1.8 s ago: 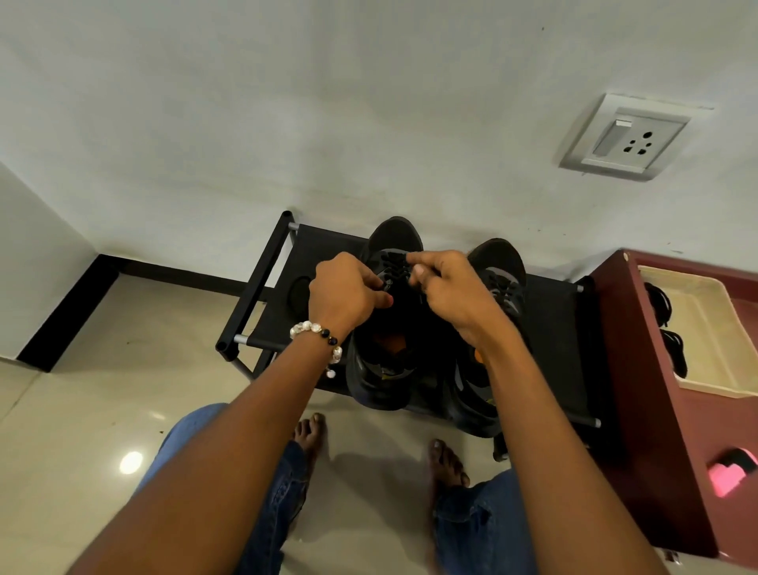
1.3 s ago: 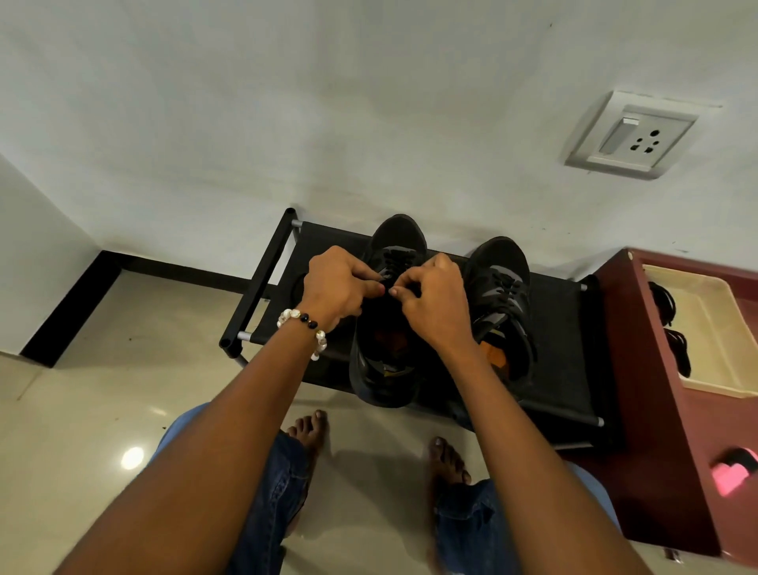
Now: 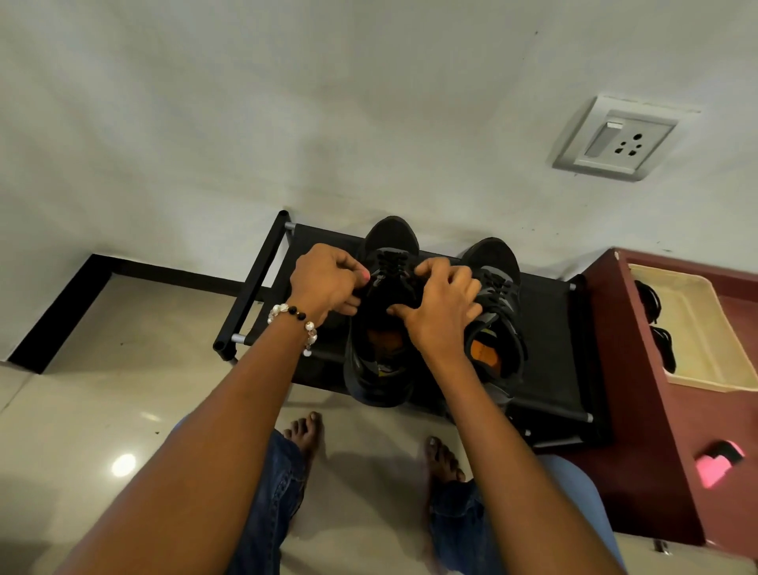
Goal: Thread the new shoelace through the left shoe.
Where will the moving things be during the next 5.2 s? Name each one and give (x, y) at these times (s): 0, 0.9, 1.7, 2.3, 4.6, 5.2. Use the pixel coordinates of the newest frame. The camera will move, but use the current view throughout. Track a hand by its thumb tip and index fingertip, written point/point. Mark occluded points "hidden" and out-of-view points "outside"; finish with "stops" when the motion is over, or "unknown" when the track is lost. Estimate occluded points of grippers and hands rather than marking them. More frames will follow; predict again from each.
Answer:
black shoelace: (377, 277) (388, 185) (387, 212) (362, 104) (388, 4) (342, 156)
left hand: (365, 274)/(366, 276) (407, 47)/(425, 43) (393, 111)/(391, 132) outside outside (381, 30)/(403, 30)
right hand: (388, 306)/(420, 272) (405, 307)/(454, 289) (412, 309)/(424, 320) (427, 309)/(422, 316) (409, 304)/(404, 308) (390, 275)/(408, 255)

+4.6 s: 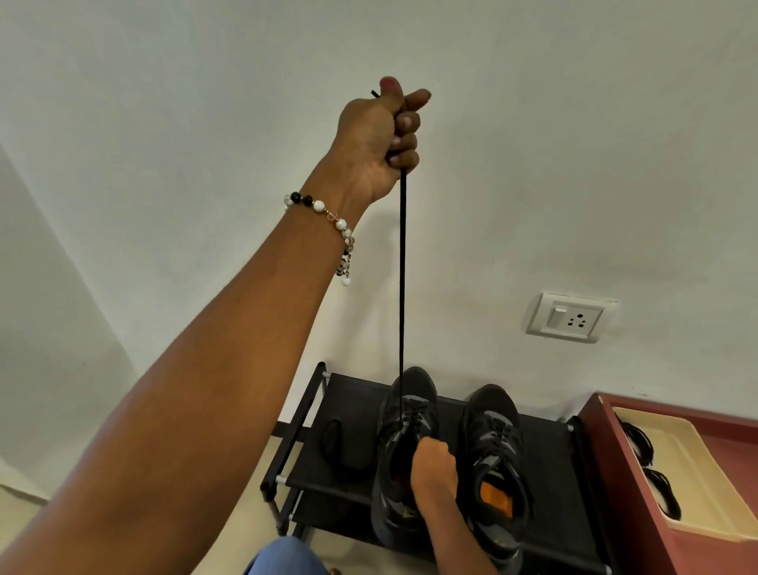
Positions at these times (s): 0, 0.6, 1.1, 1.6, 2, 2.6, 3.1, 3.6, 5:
black shoelace: (402, 285) (375, 349) (368, 434) (397, 422) (393, 417) (388, 376) (409, 367) (393, 384) (423, 434)
left hand: (392, 85)/(427, 107) (398, 286)/(410, 283) (348, 438)/(336, 439) (390, 423)/(391, 421) (390, 410)/(383, 424) (373, 357)/(376, 362) (366, 357)/(372, 347) (367, 365)/(368, 345) (417, 433)/(417, 435)
right hand: (425, 447)/(421, 451) (408, 423)/(422, 404) (408, 415)/(403, 413) (403, 411)/(398, 412) (396, 412)/(391, 410) (409, 390)/(405, 382) (445, 381)/(451, 365) (409, 403)/(403, 395) (425, 447)/(429, 436)

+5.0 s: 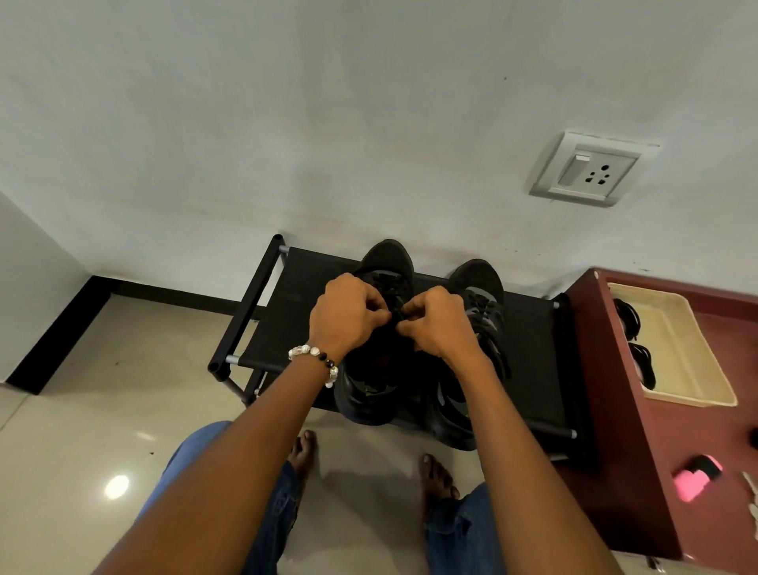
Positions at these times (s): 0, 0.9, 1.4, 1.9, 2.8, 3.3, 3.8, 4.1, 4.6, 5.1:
black shoelace: (394, 311) (397, 313) (399, 309) (434, 297) (423, 271) (441, 198) (467, 171) (465, 172) (467, 187) (401, 300)
left hand: (387, 310)/(387, 312) (393, 310)/(384, 311) (393, 309)/(392, 309) (381, 325)/(383, 301) (387, 317)/(365, 297) (375, 322)/(377, 314) (378, 321)/(373, 328) (377, 321)/(374, 318) (373, 321)/(376, 310) (370, 315)/(370, 302)
right hand: (397, 324)/(401, 313) (404, 323)/(400, 309) (397, 304)/(400, 315) (510, 238)/(505, 240) (450, 235)/(434, 237) (503, 82)/(471, 105) (547, 30)/(530, 6) (540, 18)/(519, 16) (551, 37)/(528, 54) (435, 304)/(443, 315)

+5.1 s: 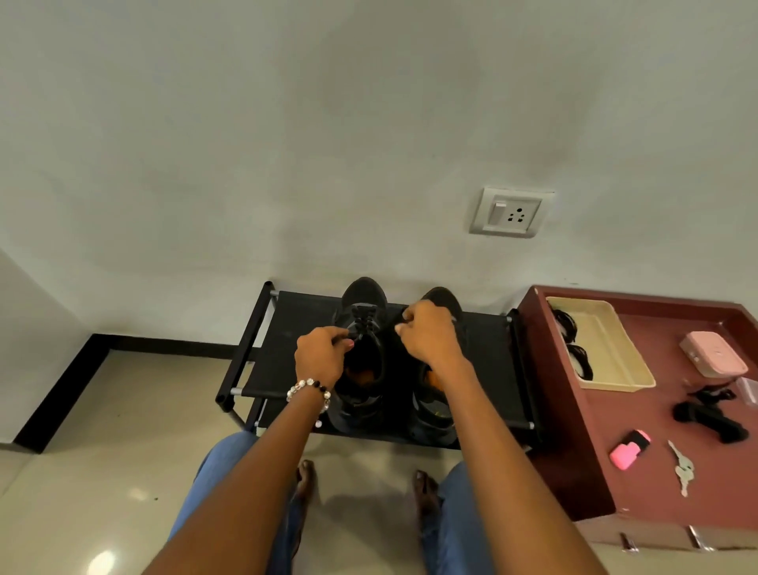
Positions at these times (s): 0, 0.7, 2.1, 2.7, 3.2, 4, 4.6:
black shoelace: (373, 326) (361, 330) (353, 323) (361, 313) (368, 252) (385, 166) (381, 155)
left hand: (350, 341)/(349, 331) (340, 324)/(342, 332) (331, 294)/(335, 308) (350, 265)/(353, 280) (367, 147)/(363, 166) (370, 38)/(379, 22) (396, 5)/outside
right hand: (399, 326)/(407, 334) (379, 340)/(384, 350) (386, 311)/(385, 317) (383, 277)/(381, 279) (401, 162)/(397, 167) outside/(423, 17) outside

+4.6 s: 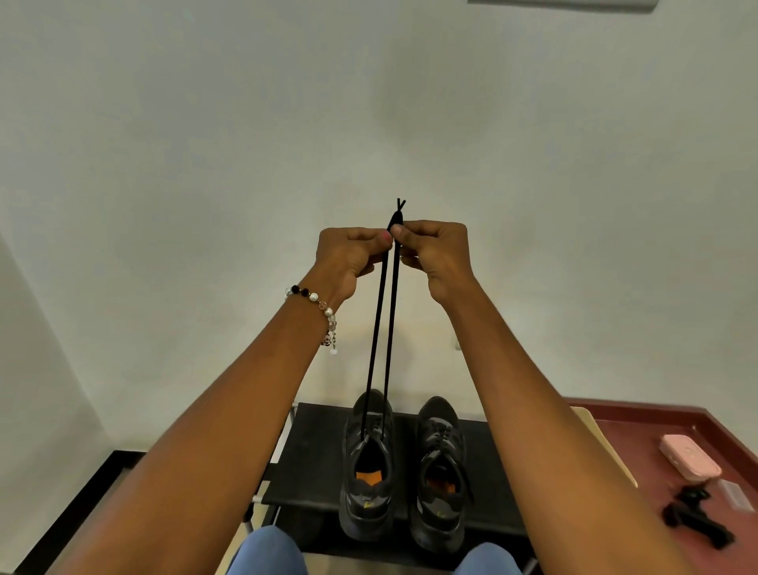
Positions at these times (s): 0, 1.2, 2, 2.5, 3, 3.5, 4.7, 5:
black shoelace: (386, 308) (380, 308) (371, 313) (377, 318) (375, 325) (372, 353) (369, 430) (368, 438)
left hand: (392, 240)/(389, 237) (387, 237)/(385, 235) (378, 244)/(378, 240) (376, 245)/(376, 249) (341, 274)/(356, 268) (323, 333)/(334, 338) (315, 419)/(323, 421) (313, 434)/(315, 432)
right hand: (394, 231)/(396, 229) (389, 246)/(388, 229) (391, 259)/(382, 261) (386, 249)/(387, 243) (417, 285)/(411, 283) (419, 341)/(413, 345) (432, 418)/(419, 412) (438, 419)/(434, 422)

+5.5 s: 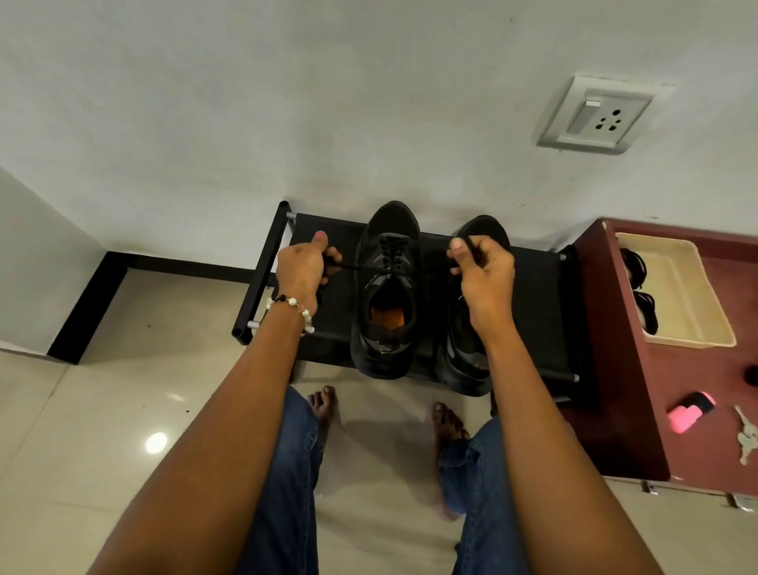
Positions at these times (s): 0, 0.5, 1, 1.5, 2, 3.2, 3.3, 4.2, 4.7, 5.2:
black shoelace: (391, 269) (391, 262) (391, 269) (396, 253) (400, 244) (402, 242) (403, 244) (391, 249) (389, 248) (394, 241)
left hand: (323, 235)/(336, 253) (371, 275)/(375, 258) (362, 268)/(365, 277) (366, 221)/(380, 227) (383, 235)/(376, 223) (400, 247)/(399, 232) (398, 253)/(399, 236) (382, 240)/(391, 251) (382, 242)/(388, 245) (382, 228)/(389, 238)
right hand: (455, 241)/(451, 248) (407, 281)/(404, 246) (413, 273)/(418, 284) (445, 217)/(432, 226) (414, 238)/(420, 233) (409, 230)/(404, 233) (409, 231)/(403, 238) (393, 259)/(393, 240) (399, 249)/(386, 233) (423, 237)/(405, 232)

